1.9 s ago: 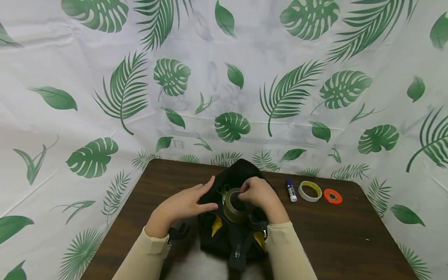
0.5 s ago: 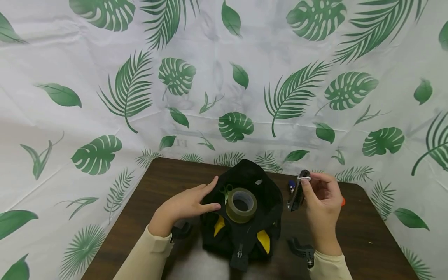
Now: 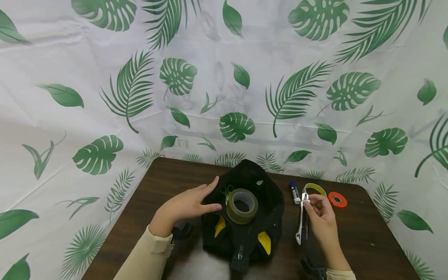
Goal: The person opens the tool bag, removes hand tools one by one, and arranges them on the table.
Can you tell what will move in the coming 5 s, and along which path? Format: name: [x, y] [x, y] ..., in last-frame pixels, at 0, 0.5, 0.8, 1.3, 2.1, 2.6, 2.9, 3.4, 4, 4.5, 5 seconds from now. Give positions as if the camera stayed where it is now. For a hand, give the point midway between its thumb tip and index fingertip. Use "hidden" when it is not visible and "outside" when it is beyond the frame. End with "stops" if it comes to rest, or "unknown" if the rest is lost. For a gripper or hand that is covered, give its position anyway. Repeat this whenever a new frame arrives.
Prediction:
right hand: [309, 199] [308, 205] [305, 207] [303, 209] [302, 211] [307, 208] [317, 206] [314, 207] [291, 196] [249, 187] [238, 187]

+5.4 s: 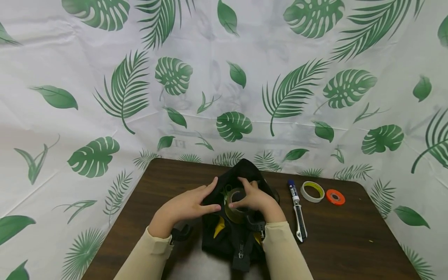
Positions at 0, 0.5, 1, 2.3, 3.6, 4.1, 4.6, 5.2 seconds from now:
large roll of clear packing tape: [239, 205] [239, 205] [239, 204] [259, 188] [330, 204] [327, 215] [323, 215] [322, 215]
right hand: [236, 190] [237, 197] [239, 200] [263, 180] [334, 202] [332, 211] [329, 211] [335, 208]

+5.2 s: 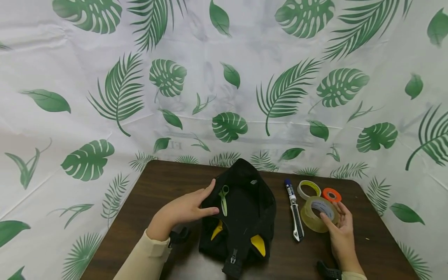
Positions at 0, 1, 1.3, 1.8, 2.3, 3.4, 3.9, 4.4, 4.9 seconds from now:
small light green scissors: [223, 198] [223, 198] [223, 198] [223, 198] [223, 198] [223, 198] [223, 202] [226, 199] [236, 197]
right hand: [331, 207] [283, 202] [264, 194] [229, 201] [223, 197] [225, 199] [230, 197] [230, 196] [238, 195]

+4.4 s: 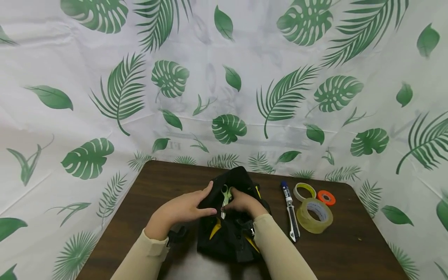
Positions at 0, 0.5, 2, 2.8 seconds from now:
small light green scissors: [225, 199] [236, 197] [299, 188] [339, 221]
right hand: [229, 197] [237, 196] [305, 189] [343, 222]

